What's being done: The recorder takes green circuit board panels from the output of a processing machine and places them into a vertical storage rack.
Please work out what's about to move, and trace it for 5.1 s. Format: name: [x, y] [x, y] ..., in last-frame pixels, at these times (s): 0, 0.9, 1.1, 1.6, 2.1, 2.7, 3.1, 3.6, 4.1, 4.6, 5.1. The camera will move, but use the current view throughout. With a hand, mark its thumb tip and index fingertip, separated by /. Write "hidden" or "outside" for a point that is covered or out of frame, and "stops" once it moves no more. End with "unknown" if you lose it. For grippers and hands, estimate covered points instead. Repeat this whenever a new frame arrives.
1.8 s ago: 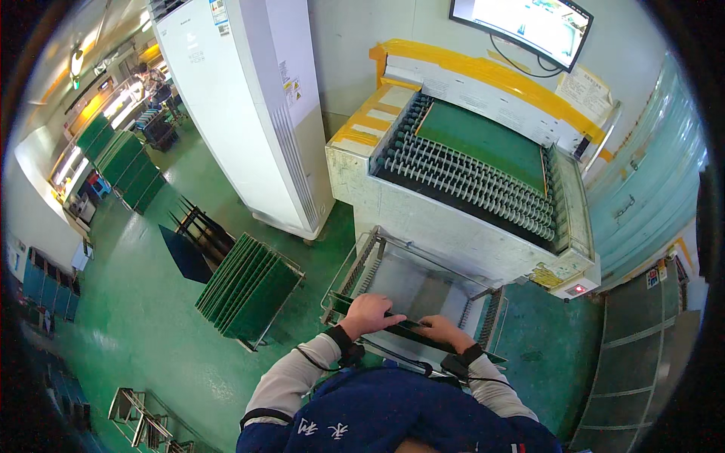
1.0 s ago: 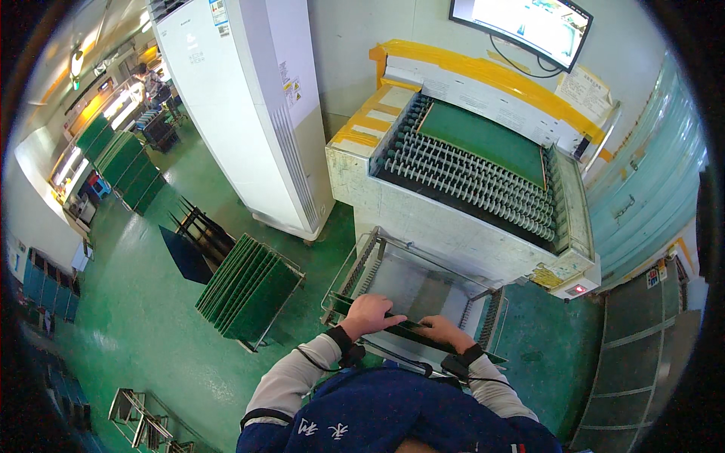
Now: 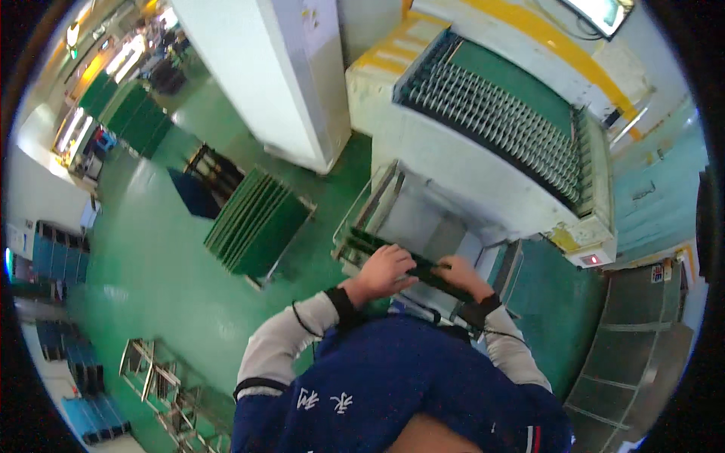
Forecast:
green circuit board panel: [419, 265] [400, 255] [430, 235] [518, 139] [508, 139] [511, 123] [513, 120] [504, 105] stops
left hand: [414, 282]/[413, 267] [426, 290]/[400, 281] [425, 285]/[399, 277] [428, 280]/[406, 271] [429, 279]/[406, 270] [427, 278]/[404, 268] [427, 278]/[406, 269] [428, 279]/[405, 268] [431, 274]/[407, 266] [431, 273]/[414, 263] [427, 279]/[416, 263]
right hand: [434, 271]/[438, 266] [458, 269]/[468, 269] [501, 255]/[511, 253] [559, 211]/[560, 204] [518, 189]/[515, 191] [504, 167]/[496, 172] [504, 164]/[496, 168] [490, 179]/[480, 187] [441, 281]/[438, 275] [439, 285]/[443, 280] [432, 281]/[439, 280]

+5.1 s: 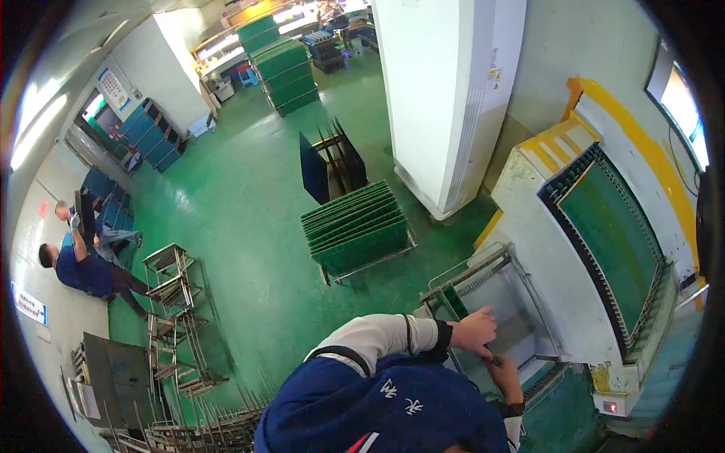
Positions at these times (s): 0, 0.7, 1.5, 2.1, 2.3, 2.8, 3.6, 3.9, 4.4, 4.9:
left hand: [486, 356]/[484, 338] [491, 352]/[487, 336] [489, 353]/[484, 337] [487, 353]/[483, 338] [488, 355]/[485, 337] [489, 354]/[486, 336] [491, 352]/[488, 335] [491, 352]/[490, 335] [488, 353]/[495, 339] [465, 345]/[465, 341]

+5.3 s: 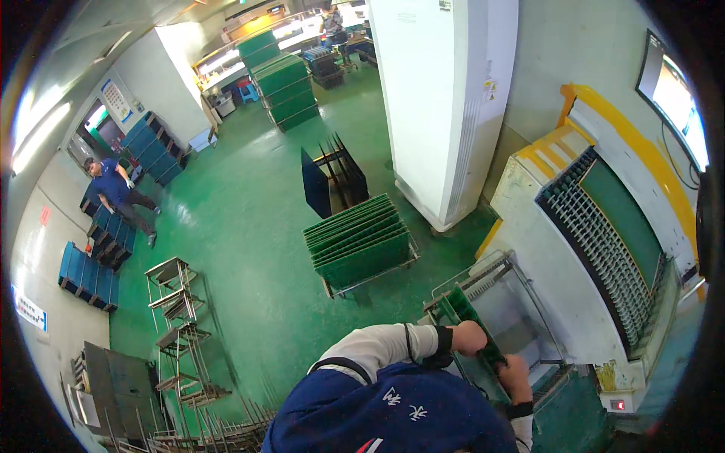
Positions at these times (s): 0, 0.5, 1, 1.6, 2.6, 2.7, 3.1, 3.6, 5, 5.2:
green circuit board panel: [487, 345] [516, 335] [629, 274] [627, 275] [634, 267] [634, 267] [634, 263] [632, 262] [641, 252] [641, 252]
right hand: [498, 364]/[501, 361] [536, 373]/[547, 374] [611, 355]/[616, 351] [584, 322]/[581, 324] [585, 303]/[582, 306] [586, 303]/[583, 306] [587, 301]/[585, 303] [587, 298]/[585, 300] [477, 366]/[484, 357] [471, 363]/[478, 359]

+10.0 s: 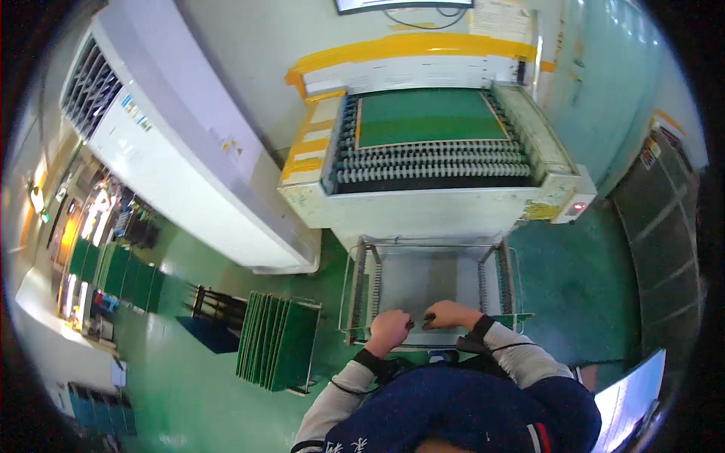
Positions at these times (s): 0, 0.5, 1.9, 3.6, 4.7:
green circuit board panel: [419, 324] [418, 321] [418, 327] [446, 173] [433, 161]
left hand: [407, 325]/[406, 325] [410, 326]/[406, 323] [406, 331]/[401, 330] [366, 361]/[364, 363] [366, 404]/[367, 406]
right hand: [424, 330]/[428, 320] [422, 330]/[428, 321] [423, 335]/[429, 326] [518, 209]/[516, 201] [462, 193]/[460, 200]

